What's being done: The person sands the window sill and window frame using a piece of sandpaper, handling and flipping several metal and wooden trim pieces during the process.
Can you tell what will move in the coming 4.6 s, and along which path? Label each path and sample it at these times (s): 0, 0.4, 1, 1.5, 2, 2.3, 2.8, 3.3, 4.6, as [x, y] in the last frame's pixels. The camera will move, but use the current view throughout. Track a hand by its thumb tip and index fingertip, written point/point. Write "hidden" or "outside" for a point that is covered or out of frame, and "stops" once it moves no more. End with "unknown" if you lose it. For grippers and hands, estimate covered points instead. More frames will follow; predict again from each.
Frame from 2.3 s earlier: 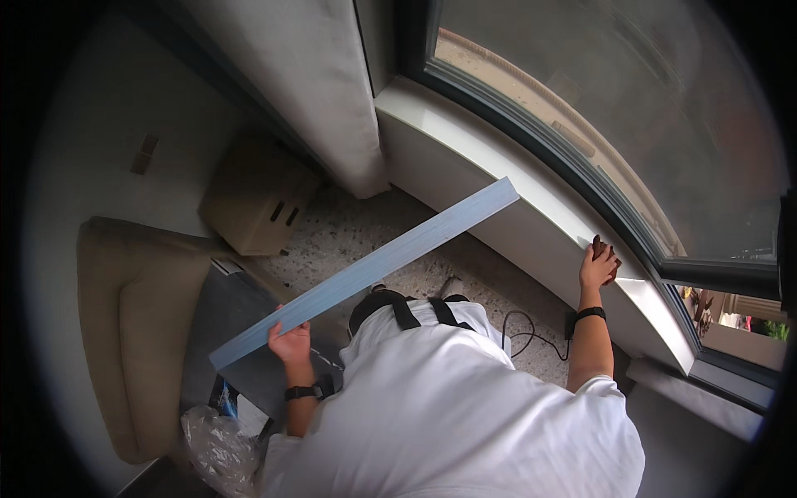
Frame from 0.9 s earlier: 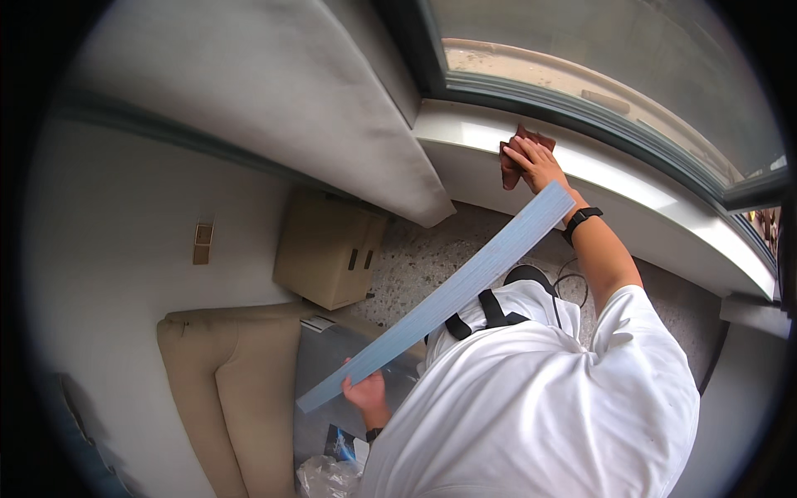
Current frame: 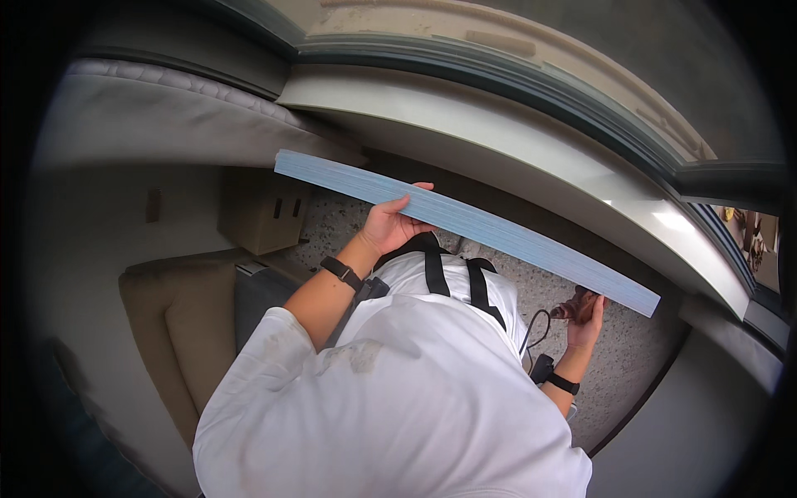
long light blue plank: [471, 223] [467, 165] [451, 125] [467, 133] [468, 120] stops
reddish-brown sanding cloth: [574, 305] [592, 264] [581, 224] [573, 215] [569, 219] [572, 290] [587, 383] [683, 333] [728, 263]
left hand: [407, 192]/[430, 184] [417, 148]/[439, 138] [419, 111]/[440, 128] [412, 117]/[429, 138] [416, 124]/[434, 141] [521, 186]/[526, 182] [625, 279]/[624, 272] [697, 336]/[694, 330] [738, 262]/[733, 256]
right hand: [601, 298]/[596, 285] [624, 246]/[614, 239] [605, 201]/[595, 203] [598, 194]/[590, 197] [583, 195]/[576, 201] [587, 275]/[583, 271] [601, 383]/[602, 374] [692, 345]/[706, 347] [731, 310]/[729, 307]

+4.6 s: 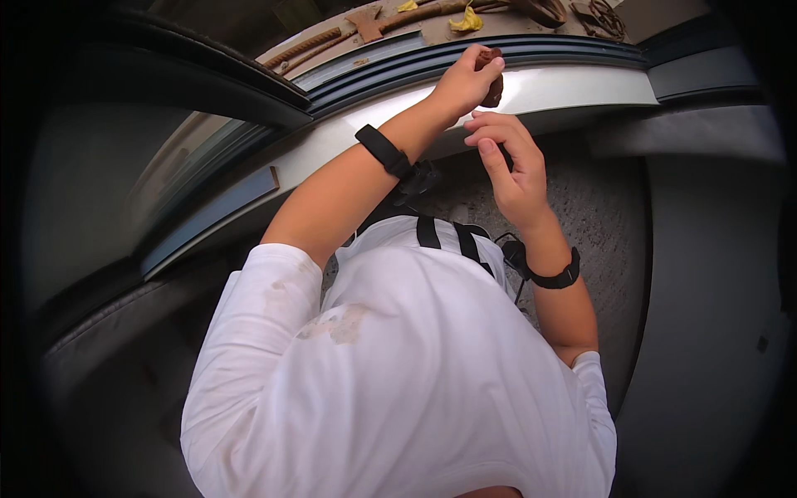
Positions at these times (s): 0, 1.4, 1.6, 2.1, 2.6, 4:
reddish-brown sanding cloth: [491, 77] [416, 102] [452, 84] [416, 95] [414, 103] [451, 107]
left hand: [501, 60]/[495, 62] [411, 99]/[404, 77] [386, 108]/[382, 82] [381, 153]/[388, 125] [374, 144]/[371, 126] [458, 105]/[457, 100]
right hand: [484, 141]/[476, 141] [413, 107]/[417, 99] [453, 80]/[452, 82] [430, 109]/[421, 98] [418, 131]/[415, 126] [459, 133]/[463, 112]

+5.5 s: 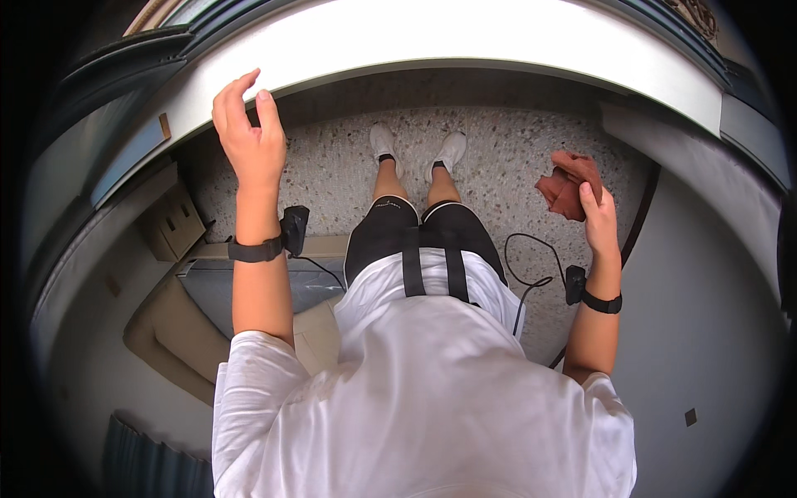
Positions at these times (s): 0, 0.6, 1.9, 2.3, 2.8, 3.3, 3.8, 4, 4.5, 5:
reddish-brown sanding cloth: [569, 186] [653, 54] [636, 45] [626, 42] [652, 56] [689, 50] [608, 10] [682, 50] outside [284, 9]
left hand: [263, 92]/[258, 71] [269, 40]/[263, 23] [285, 40]/[279, 19] [275, 47]/[269, 26] [259, 51]/[245, 37] [291, 51]/[256, 43] [296, 51]/[258, 43] [303, 49]/[266, 39] [262, 61]/[263, 42] [265, 62]/[264, 43]
right hand: [583, 183]/[568, 163] [639, 65]/[653, 55] [622, 49]/[647, 44] [613, 49]/[639, 43] [659, 59]/[663, 53] [670, 38]/[683, 32] [608, 35]/outside [680, 67]/[691, 41] [473, 18]/outside [303, 25]/[275, 2]

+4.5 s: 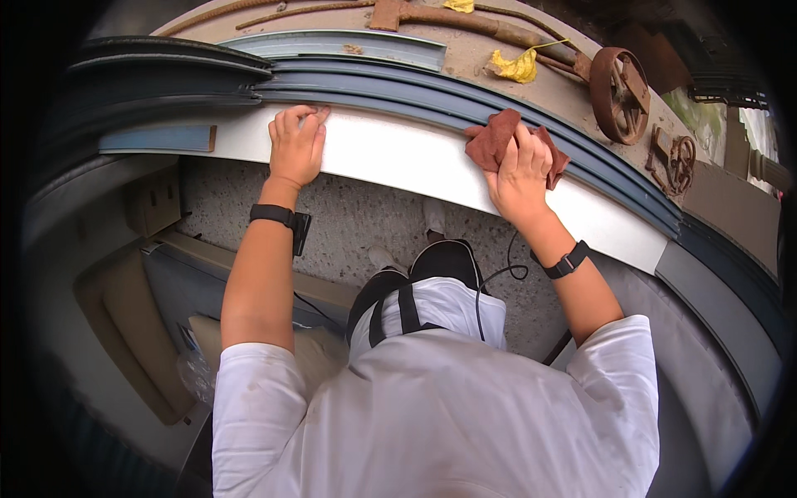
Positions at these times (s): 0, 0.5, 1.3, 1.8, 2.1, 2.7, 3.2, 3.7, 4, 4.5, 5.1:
reddish-brown sanding cloth: [511, 146] [358, 100] [441, 113] [324, 99] [439, 116] [378, 101] [390, 105] [319, 93] [399, 106] [534, 156] [630, 210]
left hand: [319, 127]/[326, 110] [321, 130]/[327, 114] [320, 131]/[331, 107] [319, 129]/[322, 116] [320, 132]/[326, 114] [323, 128]/[327, 109] [399, 117]/[422, 92] [340, 100]/[338, 74] [440, 133]/[435, 94] [563, 193]/[573, 156] [640, 239]/[657, 215]
right hand: [487, 165]/[507, 130] [367, 122]/[354, 89] [443, 131]/[439, 96] [346, 106]/[322, 80] [450, 129]/[432, 92] [381, 113]/[364, 76] [461, 197]/[478, 157] [515, 276]/[528, 251] [544, 263]/[558, 241] [624, 261]/[638, 248] [622, 236]/[633, 238]

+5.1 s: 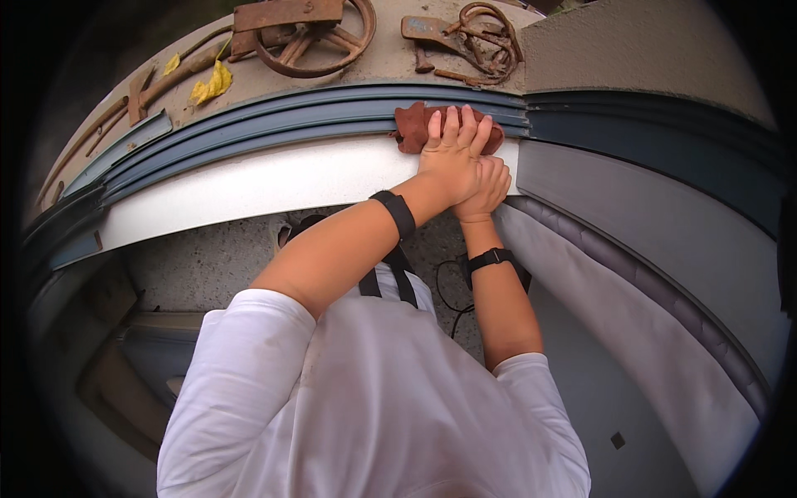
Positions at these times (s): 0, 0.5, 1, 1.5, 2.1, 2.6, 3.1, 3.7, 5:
reddish-brown sanding cloth: [442, 129] [481, 131] [388, 131] [156, 175] [117, 200] [151, 215] [204, 271] [133, 144] [119, 176]
left hand: [479, 157]/[487, 118] [523, 171]/[526, 125] [418, 163]/[435, 124] [178, 175]/[166, 156] [104, 199]/[110, 175] [139, 219]/[164, 190] [195, 278]/[204, 274] [132, 226]/[114, 216] [130, 211]/[130, 204]
right hand: [457, 165]/[473, 160] [456, 171]/[486, 146] [471, 168]/[476, 165] [490, 158]/[498, 156] [234, 194]/[239, 188] [164, 217]/[157, 172] [224, 243]/[200, 189] [133, 152]/[131, 127] [124, 181]/[121, 178]

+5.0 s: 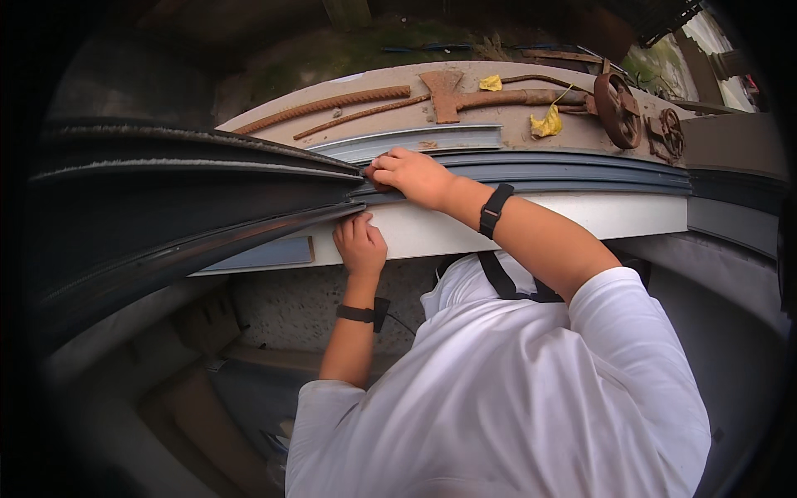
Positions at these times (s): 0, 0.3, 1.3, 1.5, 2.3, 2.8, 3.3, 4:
reddish-brown sanding cloth: [377, 176] [388, 173] [599, 160] [616, 162] [622, 157] [641, 231] [546, 318] [401, 388]
left hand: [367, 224]/[369, 215] [358, 224]/[359, 216] [497, 165]/[501, 152] [489, 168]/[492, 151] [491, 166]/[494, 148] [526, 265]/[526, 258] [534, 338]/[521, 303] [396, 402]/[407, 401]
right hand: [389, 184]/[379, 179] [398, 178]/[389, 178] [601, 170]/[594, 162] [622, 171]/[616, 162] [621, 170]/[621, 163] [652, 227]/[634, 205] [553, 319]/[545, 300] [412, 400]/[383, 374]

